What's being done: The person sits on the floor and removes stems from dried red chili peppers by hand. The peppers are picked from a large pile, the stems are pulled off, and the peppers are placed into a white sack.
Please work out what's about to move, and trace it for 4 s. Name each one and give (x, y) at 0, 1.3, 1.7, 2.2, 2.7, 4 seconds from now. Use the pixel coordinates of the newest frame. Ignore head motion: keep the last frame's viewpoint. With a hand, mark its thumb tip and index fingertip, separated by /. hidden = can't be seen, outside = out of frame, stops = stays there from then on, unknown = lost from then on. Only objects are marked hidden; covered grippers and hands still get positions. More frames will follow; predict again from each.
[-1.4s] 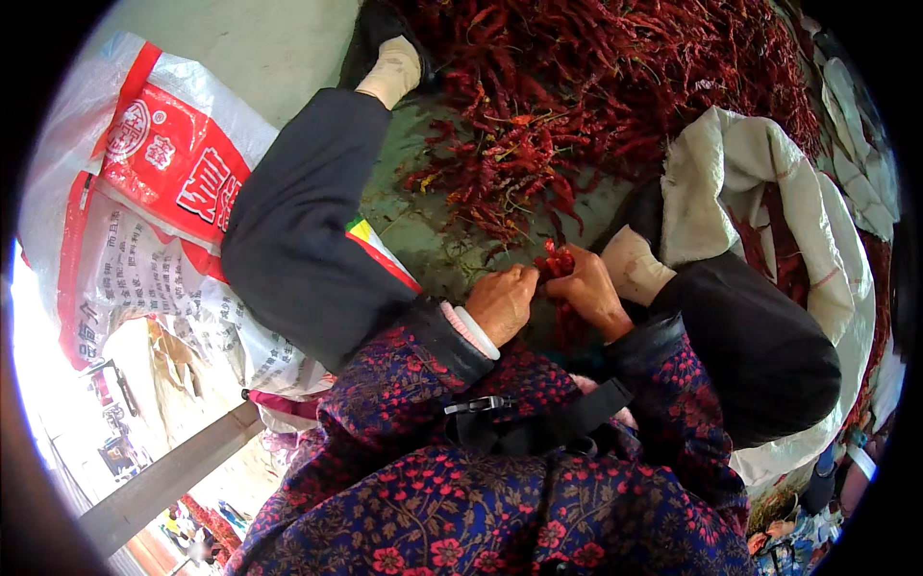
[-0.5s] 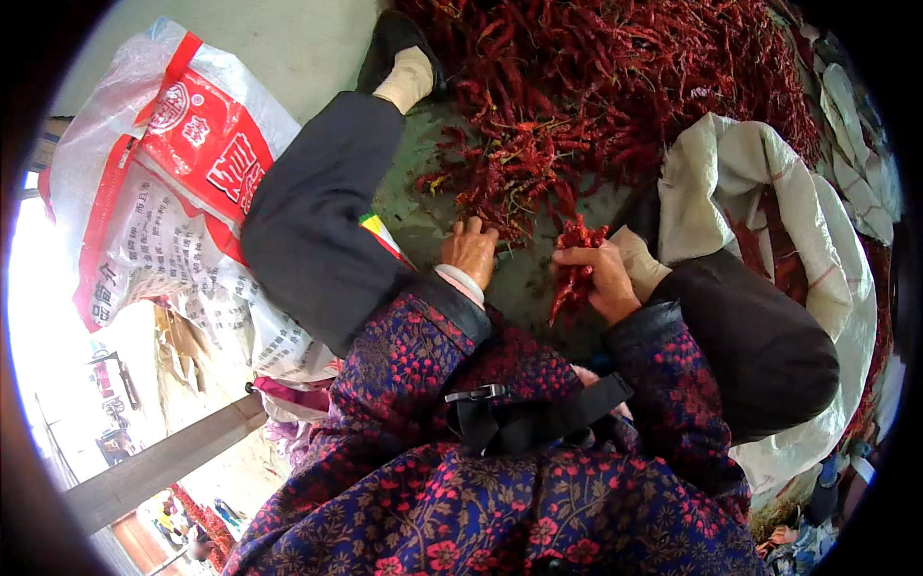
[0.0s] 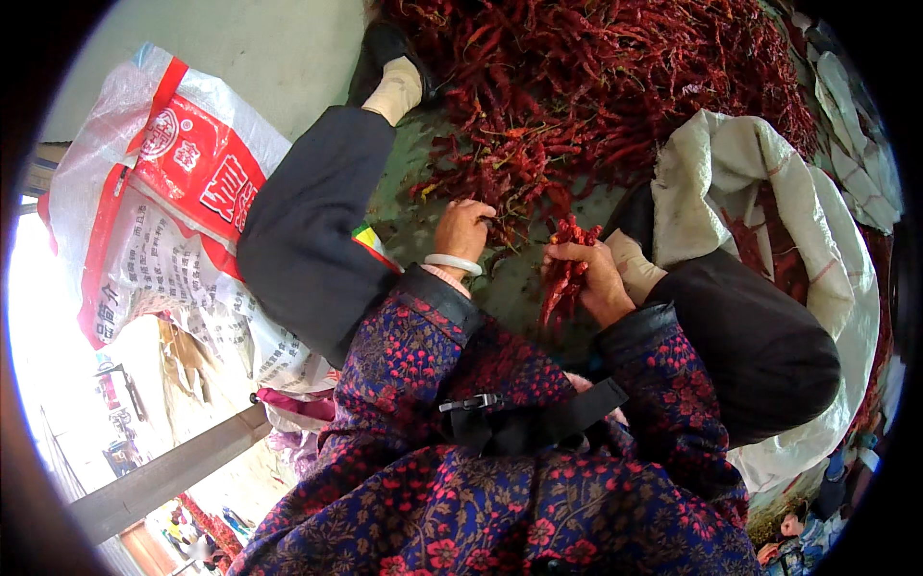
bunch of dried red chili peppers: (567, 265) (565, 265) (564, 259) (563, 261) (636, 193) hidden
left hand: (480, 223)/(489, 212) (523, 243)/(537, 237) (516, 249)/(535, 242) (520, 250)/(532, 249) (531, 274)/(536, 273) (502, 247)/(516, 235)
right hand: (557, 248)/(555, 245) (547, 249)/(551, 245) (547, 250)/(552, 240) (548, 254)/(551, 241) (612, 195)/(621, 173) (730, 222)/(720, 200)

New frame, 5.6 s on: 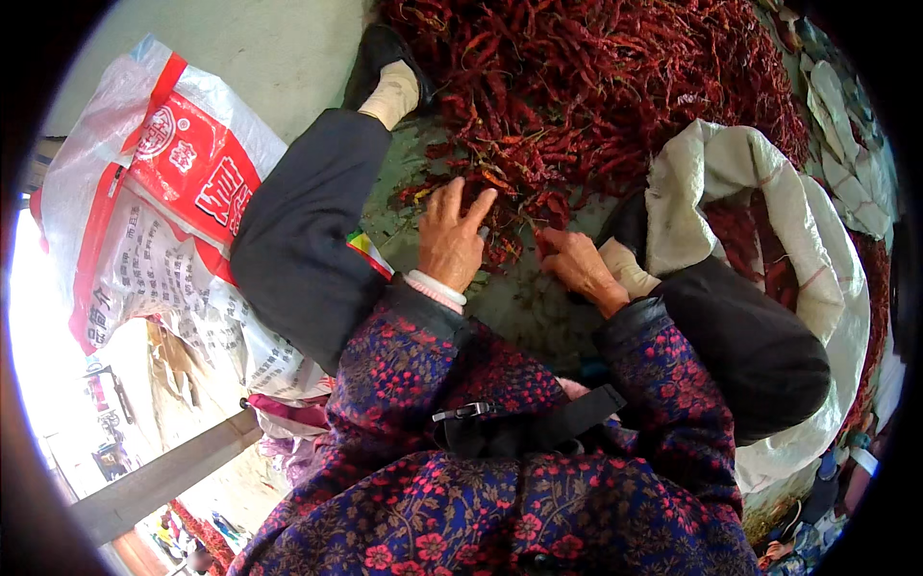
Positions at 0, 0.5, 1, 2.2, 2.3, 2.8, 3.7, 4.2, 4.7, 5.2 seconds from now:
small bunch of dried red chili peppers: (547, 243) (515, 280) hidden hidden hidden (568, 239) (555, 228) (539, 224) (548, 221) (543, 227)
left hand: (478, 231)/(498, 198) (495, 284)/(499, 280) (499, 284)/(497, 281) (499, 274)/(497, 275) (515, 310)/(518, 307) (504, 196)/(506, 196) (503, 204)/(508, 203) (511, 226)/(524, 219) (502, 205)/(525, 196) (513, 223)/(525, 215)
right hand: (541, 252)/(536, 245) (519, 288)/(522, 284) (521, 285)/(526, 279) (505, 299)/(508, 295) (521, 270)/(521, 275) (564, 231)/(552, 235) (551, 227)/(551, 220) (548, 231)/(539, 206) (541, 218)/(536, 218) (540, 223)/(537, 228)

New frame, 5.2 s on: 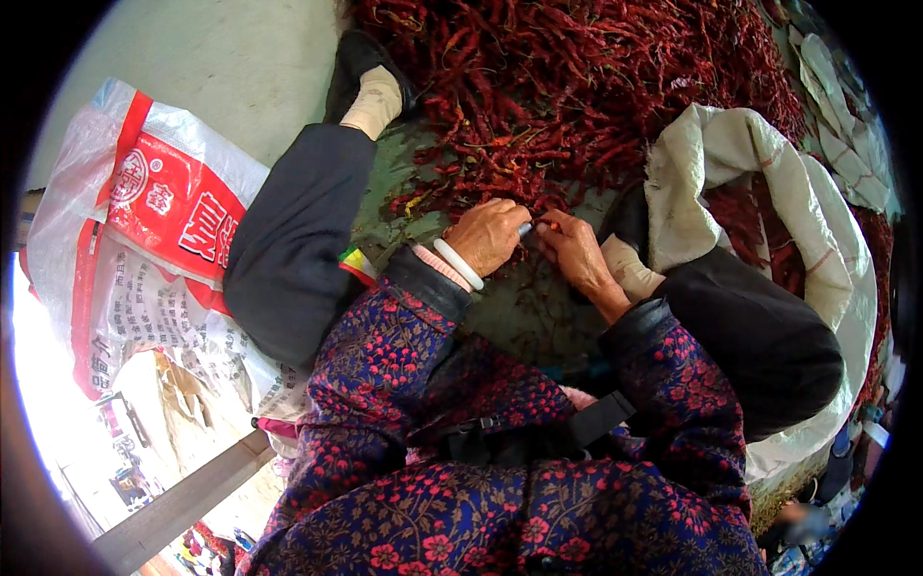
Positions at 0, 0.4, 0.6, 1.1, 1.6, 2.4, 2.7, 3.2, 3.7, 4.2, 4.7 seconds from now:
small bunch of dried red chili peppers: (544, 229) (548, 234) (550, 234) (577, 227) (575, 226) (570, 290) (611, 263) (583, 240) (566, 202) (563, 217) (589, 205)
left hand: (512, 227)/(523, 218) (524, 233)/(524, 229) (525, 231)/(528, 226) (510, 227)/(524, 226) (514, 234)/(534, 215) (534, 315)/(538, 307) (557, 315)/(567, 308) (491, 189)/(500, 187) (478, 189)/(494, 181) (511, 213)/(518, 210) (514, 219)/(518, 221)
right hand: (540, 225)/(538, 230) (542, 232)/(545, 233) (544, 232)/(549, 236) (563, 220)/(563, 229) (554, 223)/(552, 224) (557, 293)/(555, 290) (590, 255)/(590, 263) (568, 232)/(564, 241) (567, 193)/(554, 188) (534, 227)/(533, 194) (567, 194)/(563, 197)

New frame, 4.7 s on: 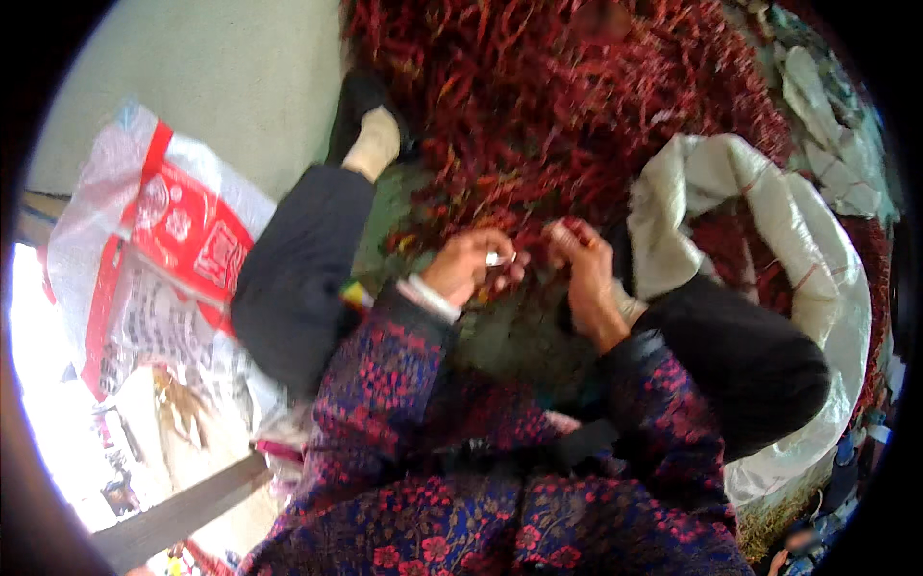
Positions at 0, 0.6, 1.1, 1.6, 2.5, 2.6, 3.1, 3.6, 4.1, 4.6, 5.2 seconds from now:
small bunch of dried red chili peppers: (571, 239) (524, 267) (528, 276) (536, 272) (581, 248) (576, 250) (576, 251) (584, 243) (572, 248) (563, 249) (585, 253)
long dried red chili pepper: hidden hidden hidden hidden hidden hidden hidden hidden (504, 195) (518, 224) (522, 221)
left hand: (500, 254)/(505, 256) (495, 283)/(516, 286) (497, 285)/(514, 286) (506, 275)/(523, 275) (472, 204)/(485, 200) (488, 200)/(499, 200) (501, 197)/(506, 199) (455, 184)/(466, 180) (468, 208)/(476, 205) (495, 249)/(507, 249) (476, 203)/(485, 198)
right hand: (550, 229)/(546, 232) (519, 266)/(512, 252) (524, 284)/(517, 266) (538, 277)/(523, 262) (570, 234)/(566, 244) (568, 235)/(564, 245) (560, 240)/(558, 248) (575, 229)/(569, 232) (562, 229)/(550, 234) (548, 229)/(535, 223) (587, 215)/(580, 214)

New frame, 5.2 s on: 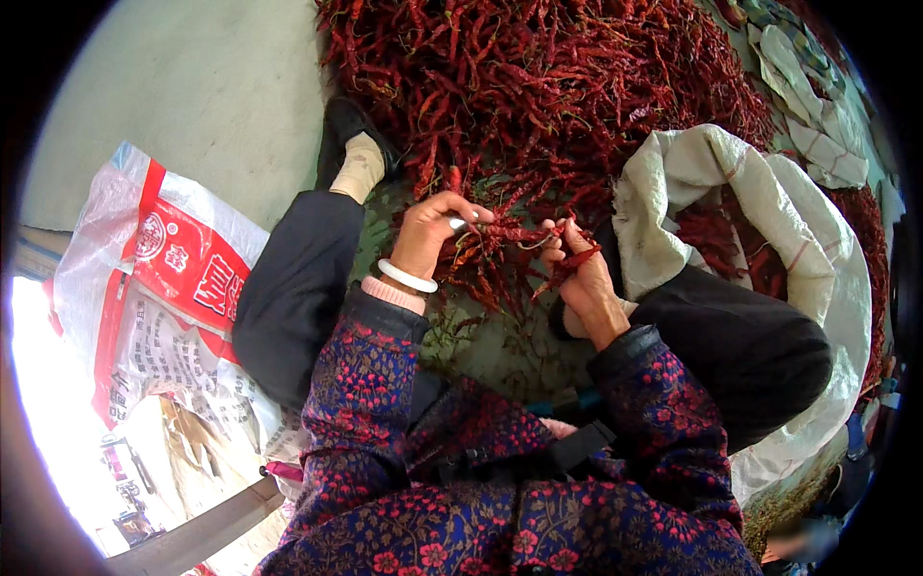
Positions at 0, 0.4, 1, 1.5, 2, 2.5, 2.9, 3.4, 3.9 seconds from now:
small bunch of dried red chili peppers: (573, 259) (576, 251) (564, 261) (551, 261) (552, 263) (550, 269) (539, 292) (532, 301) (504, 337)
left hand: (462, 219)/(469, 213) (448, 222)/(463, 219) (512, 268)/(520, 262) (522, 279)/(520, 274) (460, 240)/(487, 214) (488, 271)/(506, 264) (496, 286)/(513, 279) (508, 296)/(510, 293) (517, 319)/(512, 304)
right hand: (572, 222)/(565, 222) (580, 218)/(572, 215) (551, 232)/(541, 220) (535, 243)/(531, 234) (539, 247)/(535, 247) (545, 260)/(542, 258) (525, 292)/(526, 292) (529, 298)/(531, 291) (499, 322)/(507, 315)

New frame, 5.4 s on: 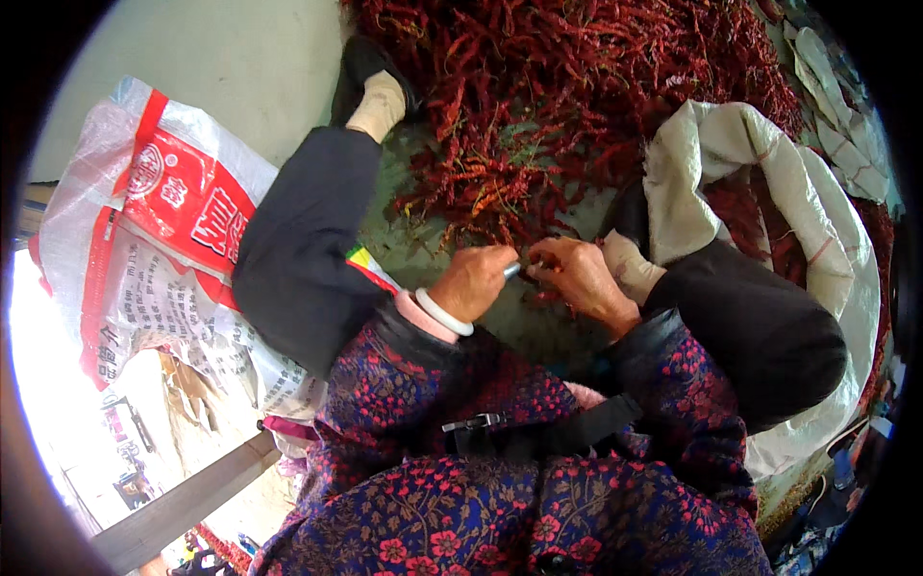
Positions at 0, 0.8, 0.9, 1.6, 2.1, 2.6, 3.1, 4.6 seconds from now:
small bunch of dried red chili peppers: (544, 279) (568, 249) (565, 250) (560, 260) (551, 263) (547, 261) (553, 264) (568, 273)
left hand: (505, 269)/(511, 261) (499, 217)/(523, 194) (508, 223)/(530, 202) (508, 242)/(517, 238) (509, 243)/(515, 236) (523, 249)/(516, 247) (533, 260)/(529, 258) (530, 249)/(533, 241)
right hand: (535, 274)/(537, 258) (547, 238)/(543, 231) (545, 240)/(541, 234) (539, 247)/(538, 245) (537, 249)/(543, 244) (542, 257)/(551, 246) (546, 262)/(553, 264) (556, 248)/(553, 259)

